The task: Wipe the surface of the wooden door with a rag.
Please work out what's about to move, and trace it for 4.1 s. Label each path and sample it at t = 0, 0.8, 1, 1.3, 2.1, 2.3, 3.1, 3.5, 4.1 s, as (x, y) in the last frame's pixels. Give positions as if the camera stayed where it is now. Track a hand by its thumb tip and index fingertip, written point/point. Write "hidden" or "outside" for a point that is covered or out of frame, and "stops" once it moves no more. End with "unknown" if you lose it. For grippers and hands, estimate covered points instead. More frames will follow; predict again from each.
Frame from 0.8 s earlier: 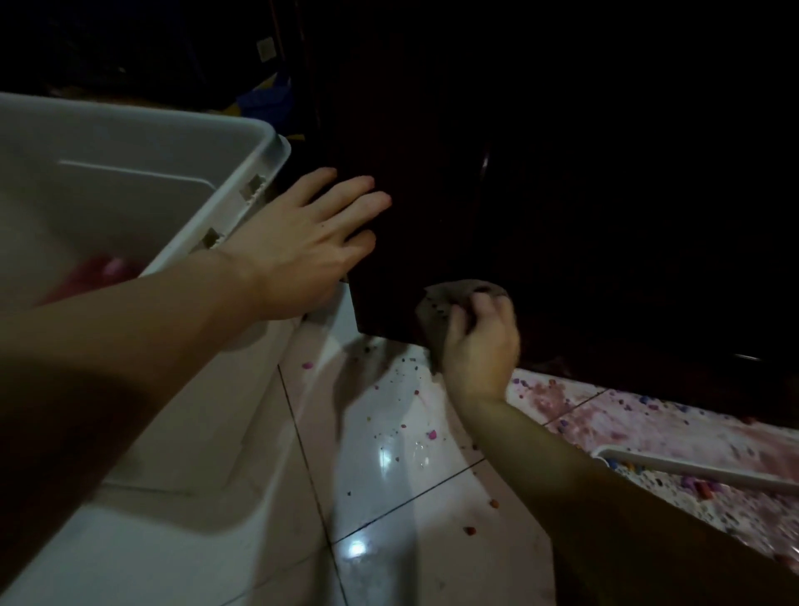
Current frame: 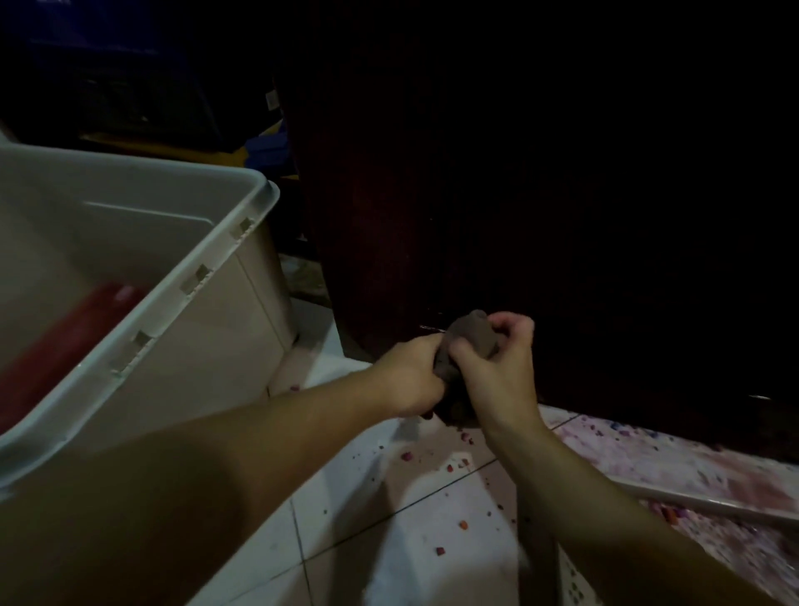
gray-brown rag: (464, 356) (448, 381) (433, 381) (388, 397) (364, 364) (363, 367) (420, 349) (417, 303) (468, 274)
left hand: (446, 381)/(467, 357) (352, 293)/(368, 265) (321, 258)/(342, 244) (296, 261)/(335, 238) (305, 271)/(347, 246) (306, 272)/(345, 249) (314, 287)/(352, 259) (336, 290)/(358, 254) (461, 296)/(454, 279)
right hand: (452, 337)/(481, 316) (438, 343)/(433, 354) (428, 345)/(421, 359) (355, 373)/(384, 348) (387, 384)/(364, 359) (382, 383)/(387, 373) (452, 352)/(446, 335) (451, 290)/(443, 279) (472, 295)/(479, 263)

